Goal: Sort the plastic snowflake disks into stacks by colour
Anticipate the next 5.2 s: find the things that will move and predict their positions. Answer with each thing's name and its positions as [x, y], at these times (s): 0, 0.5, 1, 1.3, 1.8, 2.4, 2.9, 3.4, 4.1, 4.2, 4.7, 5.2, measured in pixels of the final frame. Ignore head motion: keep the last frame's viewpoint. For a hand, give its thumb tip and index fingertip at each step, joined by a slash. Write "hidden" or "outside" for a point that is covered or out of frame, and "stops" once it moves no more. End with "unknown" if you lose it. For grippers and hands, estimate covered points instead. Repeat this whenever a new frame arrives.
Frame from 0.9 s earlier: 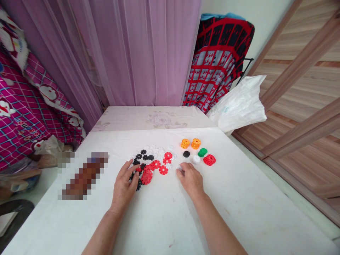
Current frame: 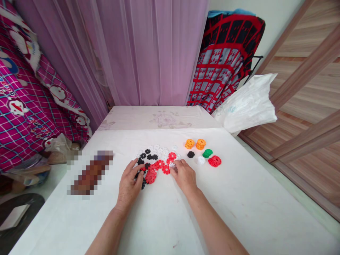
white snowflake disk: [172, 166] [188, 167] [187, 166] hidden hidden hidden hidden hidden hidden hidden hidden hidden
white snowflake disk: hidden hidden hidden hidden [174, 157] [175, 158] [189, 165] [188, 166] hidden hidden hidden hidden
white snowflake disk: hidden hidden hidden hidden hidden hidden [176, 156] [176, 156] [176, 157] [179, 157] [188, 164] [188, 165]
right hand: [172, 167]/[173, 165] [189, 169]/[191, 168] [188, 168]/[189, 167] [178, 162]/[178, 156] [177, 162]/[173, 158] [174, 160]/[175, 159] [191, 167]/[191, 165] [188, 167]/[189, 164] [178, 158]/[177, 159] [181, 157]/[179, 156] [192, 163]/[187, 161] [189, 167]/[187, 162]

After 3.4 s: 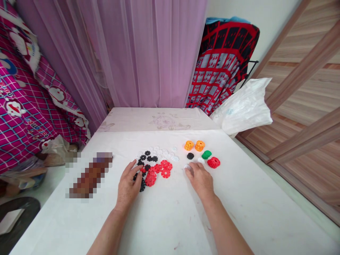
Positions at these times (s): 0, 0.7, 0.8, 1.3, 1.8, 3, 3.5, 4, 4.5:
white snowflake disk: [176, 157] [176, 158] [179, 158] [188, 166] [187, 167] [187, 167] hidden hidden hidden
white snowflake disk: hidden hidden hidden hidden hidden [155, 160] [178, 177] [186, 170] [187, 166]
left hand: [140, 172]/[142, 167] [140, 172]/[143, 166] [139, 172]/[142, 166] [140, 172]/[142, 166] [140, 171]/[142, 166] [147, 183]/[150, 174] [144, 179]/[146, 172] [147, 180]/[147, 172] [146, 180]/[147, 172]
right hand: [188, 168]/[188, 165] [177, 160]/[177, 160] [181, 159]/[179, 158] [192, 164]/[187, 162] [188, 168]/[186, 164] [159, 159]/[158, 162] [179, 179]/[177, 177] [185, 172]/[185, 171] [188, 168]/[189, 166]

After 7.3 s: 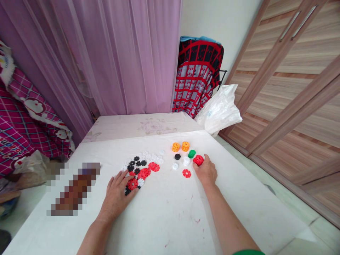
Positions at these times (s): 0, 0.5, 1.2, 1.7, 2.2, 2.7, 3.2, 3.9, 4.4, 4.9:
right hand: [196, 162]/[206, 155] [197, 163]/[205, 156] [188, 170]/[186, 170] [186, 163]/[184, 165] [181, 165]/[178, 166] [177, 160]/[176, 162] [175, 168]/[176, 166] [180, 156]/[180, 152] [177, 155]/[180, 149] [175, 157]/[177, 149]

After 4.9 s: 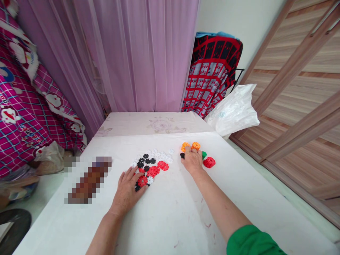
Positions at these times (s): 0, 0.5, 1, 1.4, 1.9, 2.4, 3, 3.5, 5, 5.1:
right hand: [184, 158]/[186, 149] [177, 157]/[180, 151] [176, 155]/[179, 154] [192, 166]/[190, 171] [191, 169]/[191, 173] [187, 170]/[186, 173] [192, 172]/[189, 172] [189, 167]/[187, 169] [168, 172]/[166, 166] [163, 169]/[162, 163]

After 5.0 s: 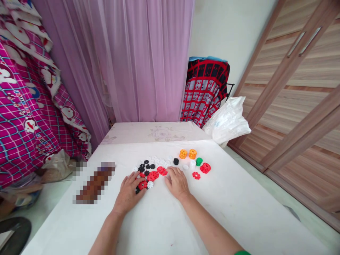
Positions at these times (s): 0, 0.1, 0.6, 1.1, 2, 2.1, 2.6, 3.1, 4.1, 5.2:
red snowflake disk: [161, 170] [161, 170] [164, 170] [196, 174] [196, 174] [196, 174] [197, 175] [197, 175] hidden hidden
red snowflake disk: [164, 172] [164, 172] [164, 172] [164, 172] [164, 172] [164, 172] [164, 172] [166, 173] [197, 174] [196, 175]
right hand: [167, 177]/[165, 171] [162, 173]/[162, 168] [165, 174]/[165, 165] [197, 176]/[200, 172] [195, 176]/[198, 172] [195, 176]/[198, 172] [167, 175]/[166, 173] [166, 176]/[166, 169] [197, 175]/[200, 168] [156, 179]/[153, 175]

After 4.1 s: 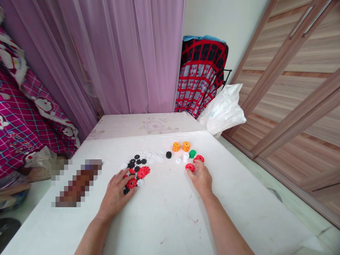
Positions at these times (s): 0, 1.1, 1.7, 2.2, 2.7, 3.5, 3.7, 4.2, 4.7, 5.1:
red snowflake disk: [146, 170] [145, 172] [156, 171] [190, 167] [190, 168] [190, 169] [190, 169] [190, 169] [190, 169] hidden
white snowflake disk: [140, 183] [140, 183] [140, 183] [140, 183] [140, 183] [140, 183] [142, 185] [145, 182] [174, 167] [177, 161]
right hand: [190, 169]/[194, 161] [147, 175]/[144, 171] [157, 173]/[156, 166] [190, 168]/[194, 164] [189, 169]/[192, 165] [163, 180]/[160, 178] [144, 188]/[144, 180] [148, 183]/[148, 179] [174, 168]/[177, 167] [179, 163]/[182, 157]

